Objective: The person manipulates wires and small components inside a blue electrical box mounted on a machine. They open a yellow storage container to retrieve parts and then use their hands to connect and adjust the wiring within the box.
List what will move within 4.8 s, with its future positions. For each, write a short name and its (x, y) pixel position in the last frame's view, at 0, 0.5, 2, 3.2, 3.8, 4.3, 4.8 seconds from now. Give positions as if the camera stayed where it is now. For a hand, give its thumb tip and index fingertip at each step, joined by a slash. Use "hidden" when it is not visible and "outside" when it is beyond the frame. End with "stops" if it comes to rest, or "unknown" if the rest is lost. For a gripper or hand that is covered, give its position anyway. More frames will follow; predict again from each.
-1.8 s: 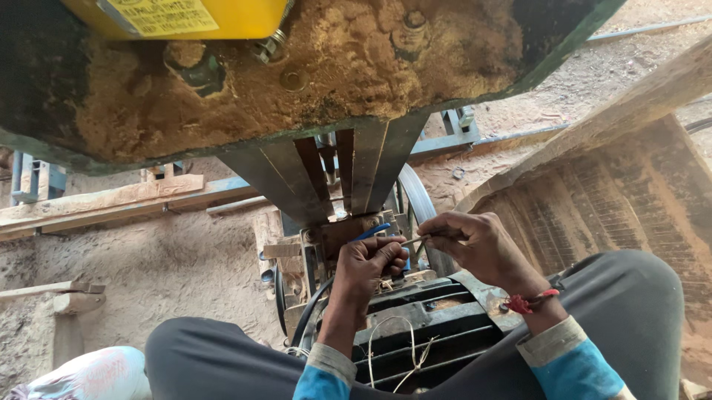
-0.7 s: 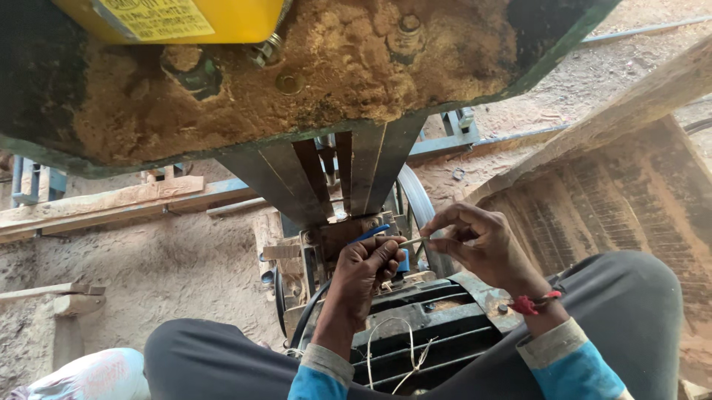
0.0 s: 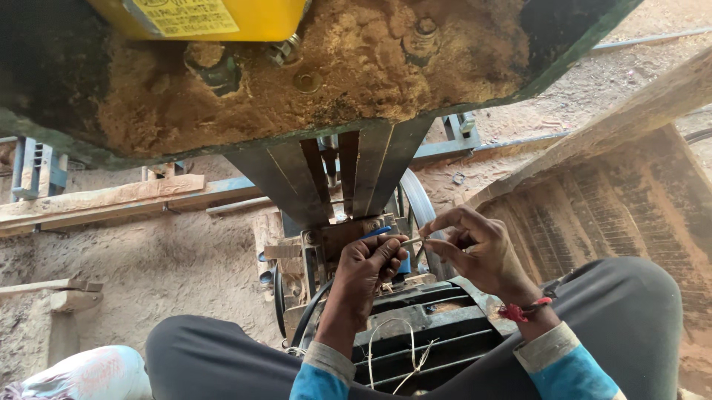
left hand: (394, 241)/(406, 241) (399, 242)/(411, 241) (402, 242)/(394, 232) (412, 248)/(400, 239) (407, 248)/(390, 234) stops
right hand: (429, 248)/(434, 230) (430, 248)/(428, 239) (424, 245)/(424, 228) (421, 240)/(416, 229) (428, 243)/(419, 219) (424, 248)/(415, 214) (420, 244)/(407, 218)

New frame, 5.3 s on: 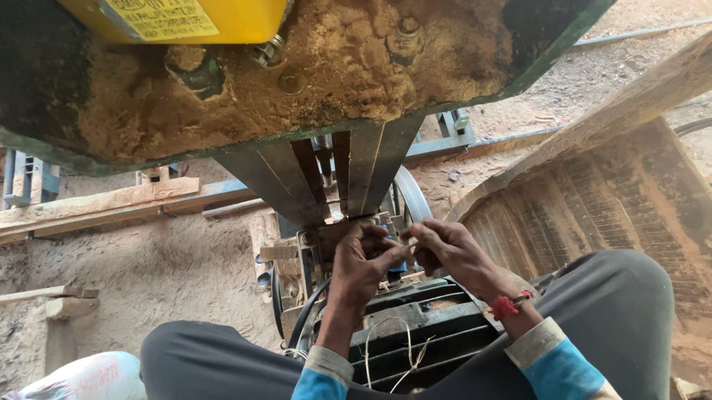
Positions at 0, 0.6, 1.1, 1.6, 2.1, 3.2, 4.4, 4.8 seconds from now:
right hand: (413, 232)/(399, 235) (417, 235)/(402, 233) (417, 237)/(403, 225) (413, 239)/(402, 216) (418, 234)/(404, 231) (415, 239)/(403, 217) stops

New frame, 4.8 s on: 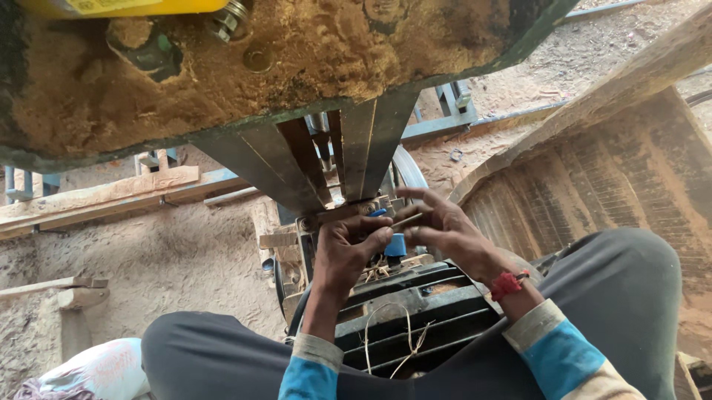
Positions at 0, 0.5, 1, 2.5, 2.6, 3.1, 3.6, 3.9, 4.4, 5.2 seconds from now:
long thin metal screw: (406, 221) (401, 225) (440, 191) hidden (454, 185) (406, 211) (408, 212) (406, 211) (383, 228) (399, 212)
left hand: (392, 234)/(392, 223) (393, 235)/(394, 225) (350, 231)/(362, 219) (345, 231)/(347, 231) (340, 224)/(348, 222) (386, 225)/(396, 220) (388, 229)/(396, 218) (387, 227)/(392, 219) (380, 229)/(376, 223) (378, 261)/(359, 240)
right hand: (407, 229)/(397, 200) (409, 215)/(393, 215) (453, 187)/(433, 178) (462, 188)/(465, 165) (452, 194)/(451, 166) (402, 222)/(403, 195) (399, 222)/(400, 200) (398, 222)/(400, 195) (388, 245)/(378, 226) (412, 204)/(418, 195)

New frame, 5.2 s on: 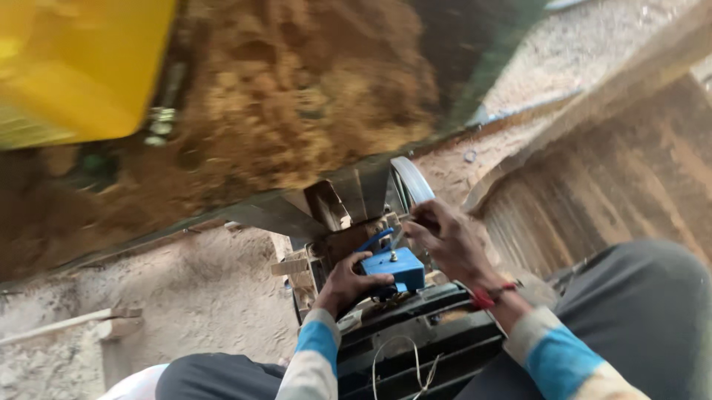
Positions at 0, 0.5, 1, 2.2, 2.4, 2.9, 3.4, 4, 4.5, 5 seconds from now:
long thin metal screw: (398, 234) (380, 251) (378, 253) hidden hidden (386, 242) hidden hidden hidden hidden
left hand: (387, 281)/(369, 258) (394, 291)/(365, 251) (393, 291)/(370, 252) (379, 282)/(376, 269) (382, 281)/(380, 267) (383, 285)/(376, 259) (376, 283)/(367, 258) (377, 288)/(363, 260) (384, 289)/(372, 253) (377, 282)/(367, 254)
right hand: (411, 226)/(417, 215) (378, 245)/(384, 230) (374, 250)/(377, 234) (379, 255)/(381, 248) (381, 253)/(385, 245) (385, 246)/(387, 238) (384, 241)/(387, 237) (381, 246)/(388, 238) (379, 248)/(386, 240) (378, 237)/(382, 243)

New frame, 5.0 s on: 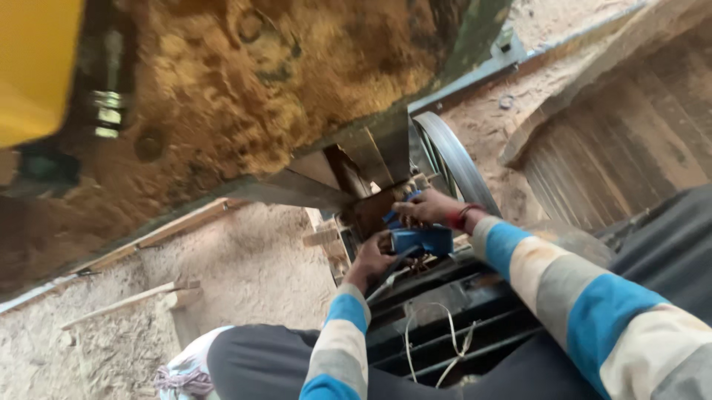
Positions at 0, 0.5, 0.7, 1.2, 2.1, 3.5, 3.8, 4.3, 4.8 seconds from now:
right hand: (398, 216)/(404, 222) (401, 222)/(410, 225) (399, 224)/(410, 223) (400, 226)/(409, 222) (402, 232)/(406, 229) (397, 231)/(402, 224) (396, 228)/(399, 223) (398, 221)/(407, 219) (400, 222)/(405, 216)

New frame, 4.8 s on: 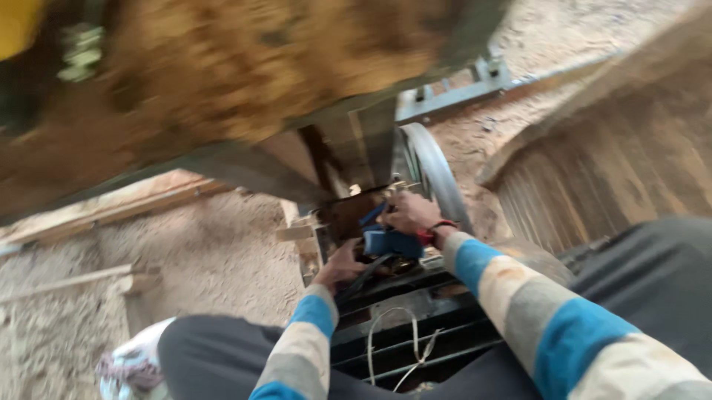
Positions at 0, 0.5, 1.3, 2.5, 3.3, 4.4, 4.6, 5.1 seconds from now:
blue electrical switch box: (393, 244) (391, 239) (398, 243) (399, 247) (405, 237) (406, 230) (406, 231) (401, 234)
left hand: (373, 267)/(362, 235) (369, 245)/(369, 231) (377, 244)/(370, 225) (381, 271)/(363, 237) (384, 278)/(368, 234) (389, 263)/(367, 218) (375, 237)/(371, 219) (387, 245)/(378, 227)
right hand: (384, 219)/(390, 214) (386, 215)/(391, 210) (393, 222)/(395, 222) (391, 226)/(393, 223) (402, 213)/(402, 217) (402, 206)/(401, 210) (400, 206)/(399, 210) (395, 210)/(396, 215)

